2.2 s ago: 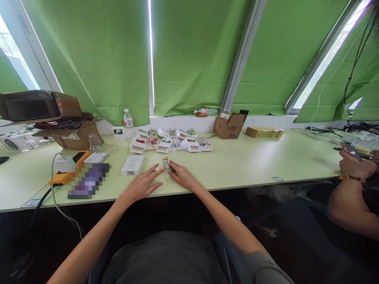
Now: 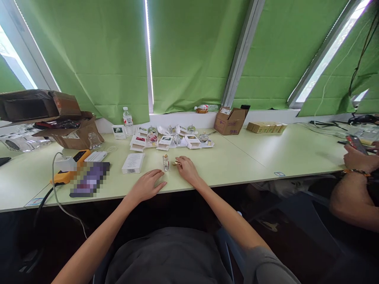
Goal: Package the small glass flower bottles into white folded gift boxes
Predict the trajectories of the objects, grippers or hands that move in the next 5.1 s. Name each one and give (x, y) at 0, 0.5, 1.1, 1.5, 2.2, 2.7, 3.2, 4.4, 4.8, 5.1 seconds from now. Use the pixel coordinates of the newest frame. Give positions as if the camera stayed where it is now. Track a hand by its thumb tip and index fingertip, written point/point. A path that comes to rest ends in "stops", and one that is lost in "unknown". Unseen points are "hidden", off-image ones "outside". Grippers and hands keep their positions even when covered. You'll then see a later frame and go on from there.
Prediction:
left hand: (165, 183)/(166, 175) (164, 183)/(166, 176) (164, 183)/(165, 176) (163, 177)/(164, 168) (170, 172)/(165, 156) (170, 174)/(164, 158) (163, 171)/(163, 159) (161, 172)/(162, 164) stops
right hand: (178, 164)/(175, 159) (174, 164)/(173, 166) (173, 159)/(172, 159) (174, 157)/(173, 156) (171, 163)/(170, 160) (169, 162)/(167, 161) (170, 162)/(167, 160) (166, 159)/(164, 157) stops

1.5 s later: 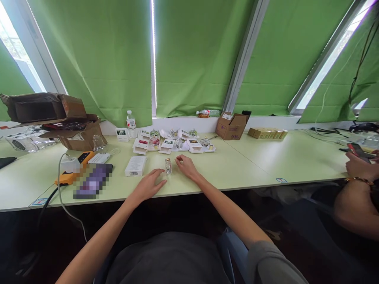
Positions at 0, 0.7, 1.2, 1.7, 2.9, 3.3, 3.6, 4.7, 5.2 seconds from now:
left hand: (165, 180)/(166, 171) (172, 175)/(167, 160) (172, 177)/(167, 162) (166, 174)/(166, 163) (164, 175)/(164, 167) stops
right hand: (177, 161)/(175, 160) (173, 167)/(172, 164) (172, 166)/(170, 165) (173, 165)/(170, 163) (169, 163)/(167, 160) stops

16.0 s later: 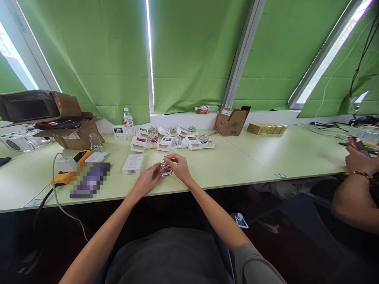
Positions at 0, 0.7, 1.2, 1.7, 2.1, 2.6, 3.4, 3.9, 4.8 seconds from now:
gold bottle cap: hidden hidden hidden hidden (181, 165) (181, 165) (182, 158) (177, 152) (169, 155)
right hand: (166, 159)/(165, 160) (166, 159)/(165, 159) (166, 159)/(164, 158) (167, 158)/(164, 157) (180, 148)/(176, 150) (182, 161)/(183, 163) (181, 159)/(181, 158) (177, 154)/(178, 150) (171, 155)/(170, 151)

